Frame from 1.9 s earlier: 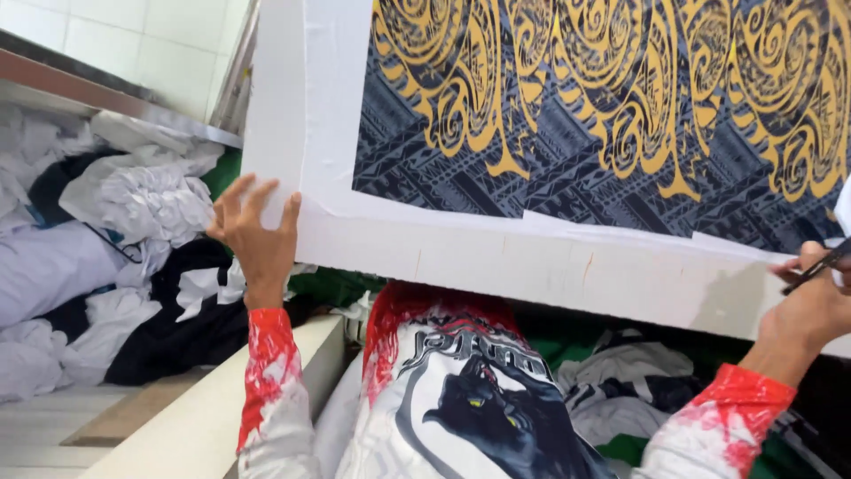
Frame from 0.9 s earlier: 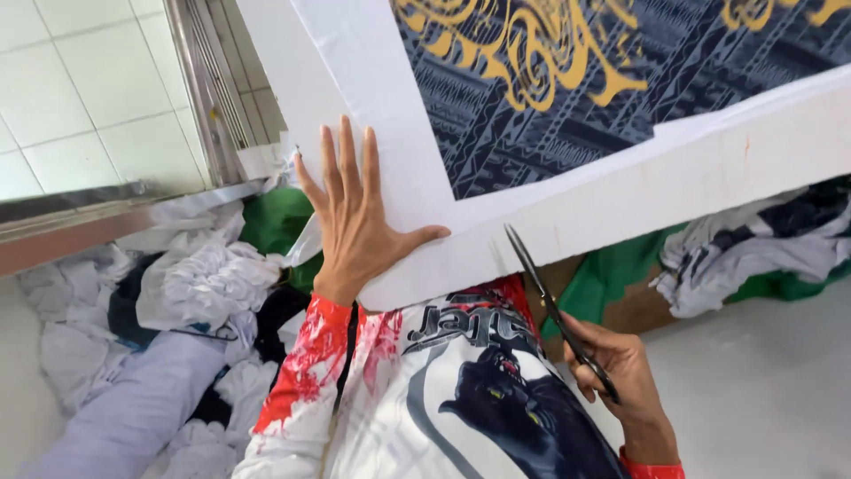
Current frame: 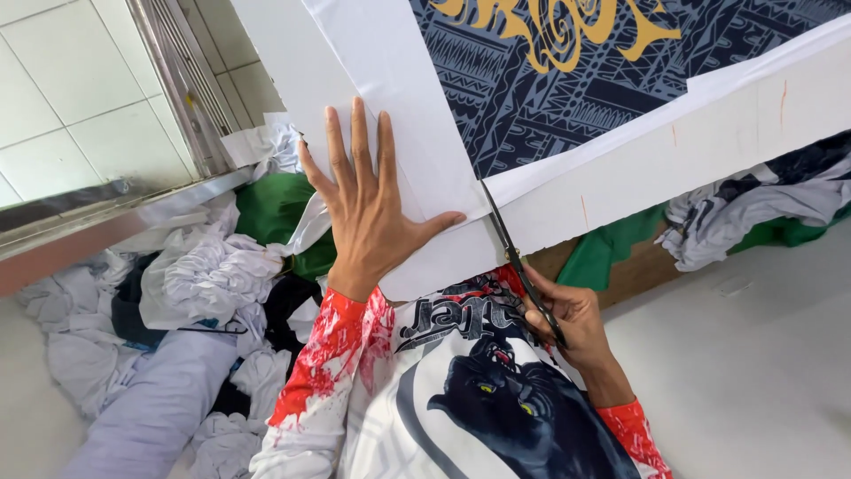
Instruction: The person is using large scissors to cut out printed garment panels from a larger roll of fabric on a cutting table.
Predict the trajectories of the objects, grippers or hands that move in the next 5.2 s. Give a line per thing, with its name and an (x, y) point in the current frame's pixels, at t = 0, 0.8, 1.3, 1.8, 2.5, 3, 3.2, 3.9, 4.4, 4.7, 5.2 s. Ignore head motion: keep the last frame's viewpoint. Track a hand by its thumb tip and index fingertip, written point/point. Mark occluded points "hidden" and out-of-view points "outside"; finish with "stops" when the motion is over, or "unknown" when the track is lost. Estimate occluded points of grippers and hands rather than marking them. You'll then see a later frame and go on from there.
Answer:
large black-handled scissors: (513, 255) (507, 240) (508, 245) (501, 230) (489, 184) (481, 162) (480, 155) (466, 110) (452, 82) (446, 60) (429, 17)
white fabric strip: (396, 87) (398, 87) (402, 93) (402, 88) (403, 84) (398, 78) (395, 79) (389, 56) (386, 46) (382, 41) (382, 39)
left hand: (472, 213)/(385, 114) (480, 217)/(384, 111) (474, 228)/(382, 112) (475, 227)/(381, 113) (473, 232)/(381, 112) (472, 235)/(382, 112) (471, 235)/(381, 112) (468, 235)/(380, 112) stops
right hand: (525, 316)/(524, 265) (522, 301)/(515, 250) (529, 309)/(515, 262) (512, 288)/(510, 240) (503, 246)/(499, 200) (498, 225)/(491, 176) (506, 214)/(495, 172) (488, 170)/(482, 128) (474, 143)/(468, 98) (475, 114)/(458, 86) (458, 73)/(479, 95)

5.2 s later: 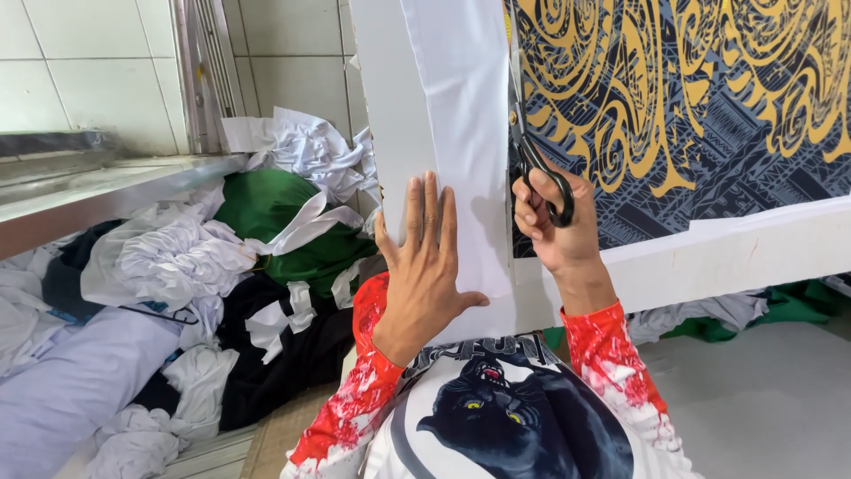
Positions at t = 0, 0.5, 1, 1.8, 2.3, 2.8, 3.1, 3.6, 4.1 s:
large black-handled scissors: (519, 124) (519, 92) (518, 59) (522, 9) outside outside outside outside outside
white fabric strip: (471, 126) (470, 122) (468, 117) (464, 109) (464, 95) (464, 88) (463, 84) stops
right hand: (531, 175)/(542, 195) (535, 143)/(521, 126) (538, 109)/(524, 91) (542, 46)/(518, 32) (545, 9)/outside outside outside outside outside

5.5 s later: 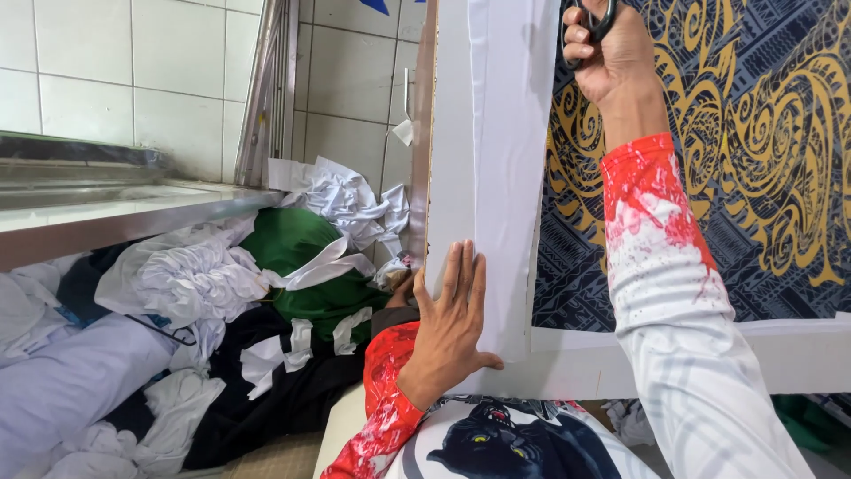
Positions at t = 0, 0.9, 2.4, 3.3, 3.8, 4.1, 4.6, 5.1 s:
large black-handled scissors: (585, 19) (483, 128) (667, 401) (667, 372) (665, 372) (668, 369) (670, 377) (669, 349)
white fabric strip: (509, 162) (445, 180) hidden hidden hidden hidden hidden hidden
left hand: (501, 366)/(482, 258) (347, 269)/(338, 270) (545, 304)/(524, 212) (537, 331)/(520, 218) (544, 334)/(527, 218) (546, 334)/(531, 219) (553, 336)/(541, 224) (548, 335)/(541, 222)
right hand: outside (499, 123)/(492, 149) (663, 460)/(671, 421) (678, 428)/(668, 385) (667, 423)/(668, 386) (677, 420)/(676, 382) (685, 436)/(674, 393) (676, 403)/(675, 366)

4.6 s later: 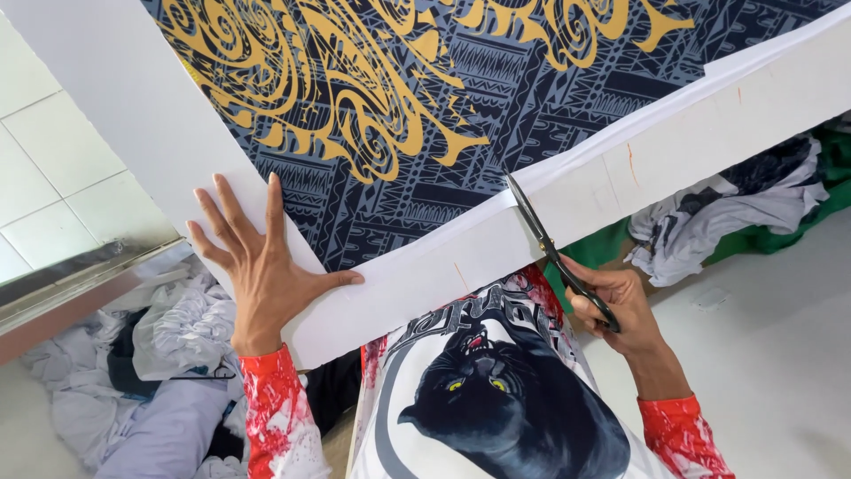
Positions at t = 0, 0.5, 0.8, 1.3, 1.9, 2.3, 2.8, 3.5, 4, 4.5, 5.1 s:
large black-handled scissors: (548, 246) (530, 218) (534, 217) (530, 208) (514, 176) (515, 172) (505, 157) (496, 133) (493, 128) (484, 108) (473, 88)
left hand: (367, 275)/(273, 173) (367, 275)/(270, 172) (368, 277)/(271, 172) (370, 275)/(271, 171) (370, 276)/(272, 170) (371, 277)/(274, 171) (372, 281)/(273, 172) (506, 211)/(501, 183) (505, 210)/(499, 191) stops
right hand: (574, 304)/(562, 260) (552, 275)/(546, 232) (558, 268)/(550, 232) (558, 252)/(544, 221) (541, 227)/(529, 190) (549, 219)/(531, 187) (529, 216)/(522, 172) (526, 187)/(515, 157) (517, 183)/(511, 149) (508, 161)/(502, 127) (493, 133)/(486, 104)

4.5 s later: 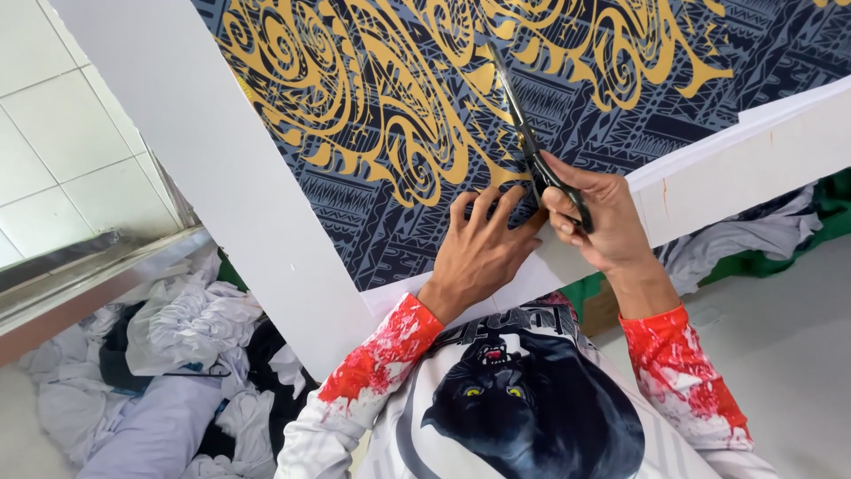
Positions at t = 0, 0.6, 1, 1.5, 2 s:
large black-handled scissors: (527, 140) (519, 120) (513, 103) (508, 81) (500, 69)
left hand: (540, 239)/(529, 227) (540, 238)/(531, 225) (539, 239)/(534, 224) (539, 239)/(542, 217) (537, 242)/(547, 206)
right hand: (547, 193)/(542, 158) (537, 166)/(528, 135) (539, 146)/(525, 119) (532, 127)/(520, 105) (518, 118)/(511, 81)

